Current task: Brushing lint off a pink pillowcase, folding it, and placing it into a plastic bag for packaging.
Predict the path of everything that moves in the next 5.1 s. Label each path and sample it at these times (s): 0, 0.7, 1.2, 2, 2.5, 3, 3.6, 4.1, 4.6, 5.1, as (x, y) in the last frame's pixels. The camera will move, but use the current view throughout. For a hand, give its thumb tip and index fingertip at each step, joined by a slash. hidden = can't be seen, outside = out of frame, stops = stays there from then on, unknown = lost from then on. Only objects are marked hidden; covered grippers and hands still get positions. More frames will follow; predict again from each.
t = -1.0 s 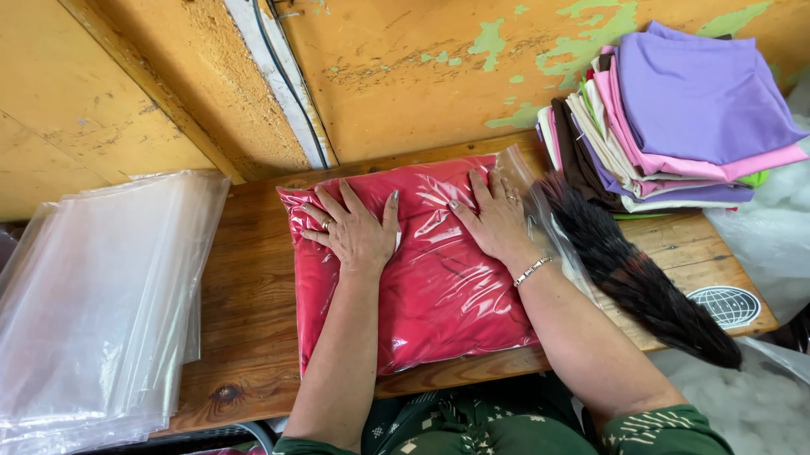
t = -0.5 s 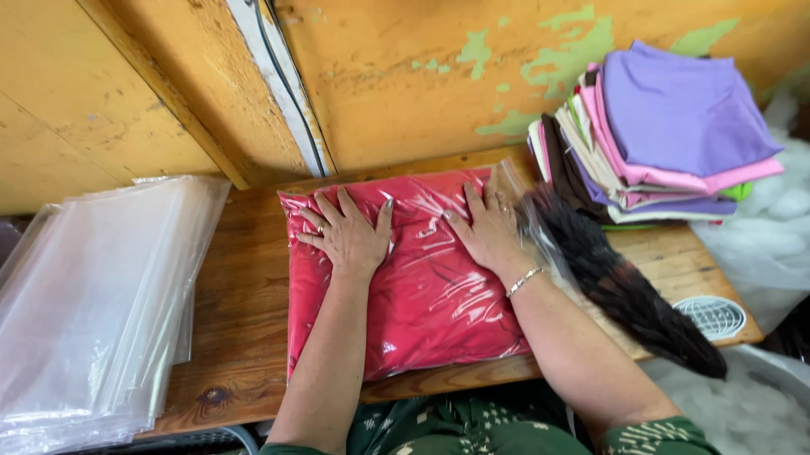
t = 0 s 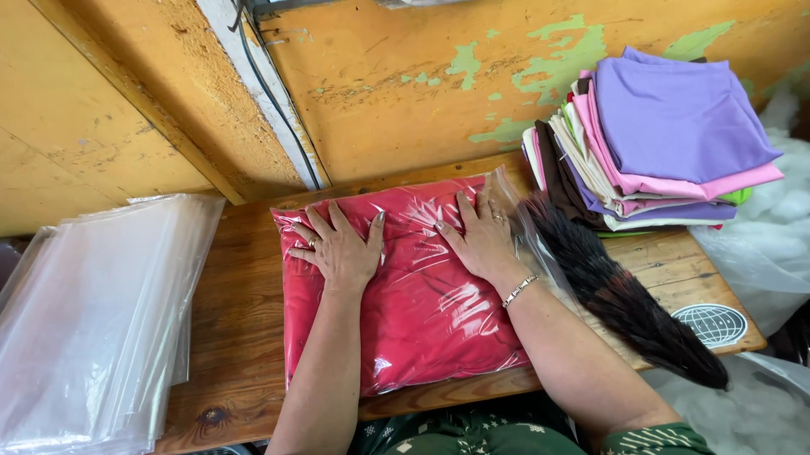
pink pillowcase in clear plastic bag: (405, 286) (404, 286) (423, 308) (421, 302) (425, 288) (423, 296) (426, 301) stops
left hand: (381, 219)/(330, 208) (372, 217)/(334, 208) (392, 262)/(353, 227) (385, 221)/(360, 198) (390, 211)/(362, 193) (395, 226)/(366, 205) (398, 236)/(370, 215) (396, 227)/(366, 205) (399, 233)/(369, 207) (401, 231)/(369, 208)
right hand: (437, 225)/(459, 199) (436, 229)/(452, 198) (456, 247)/(472, 218) (396, 236)/(427, 198) (402, 221)/(431, 190) (403, 240)/(433, 203) (405, 251)/(433, 210) (406, 242)/(433, 203) (408, 247)/(433, 206) (410, 247)/(435, 207)

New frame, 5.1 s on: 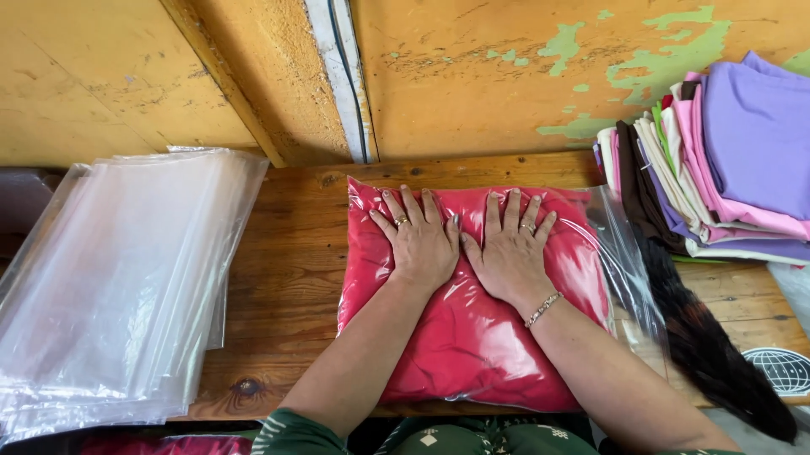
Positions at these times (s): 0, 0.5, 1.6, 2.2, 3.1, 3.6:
pink pillowcase in clear plastic bag: (475, 294) (478, 288) (478, 287) (474, 284) (460, 299) (445, 300)
left hand: (453, 219)/(421, 189) (435, 202)/(401, 175) (436, 201)/(399, 169) (445, 207)/(418, 184) (427, 233)/(408, 193) (526, 246)/(506, 197)
right hand: (463, 237)/(493, 197) (459, 229)/(493, 190) (465, 226)/(495, 187) (475, 234)/(494, 192) (576, 231)/(604, 202) (592, 222)/(593, 233)

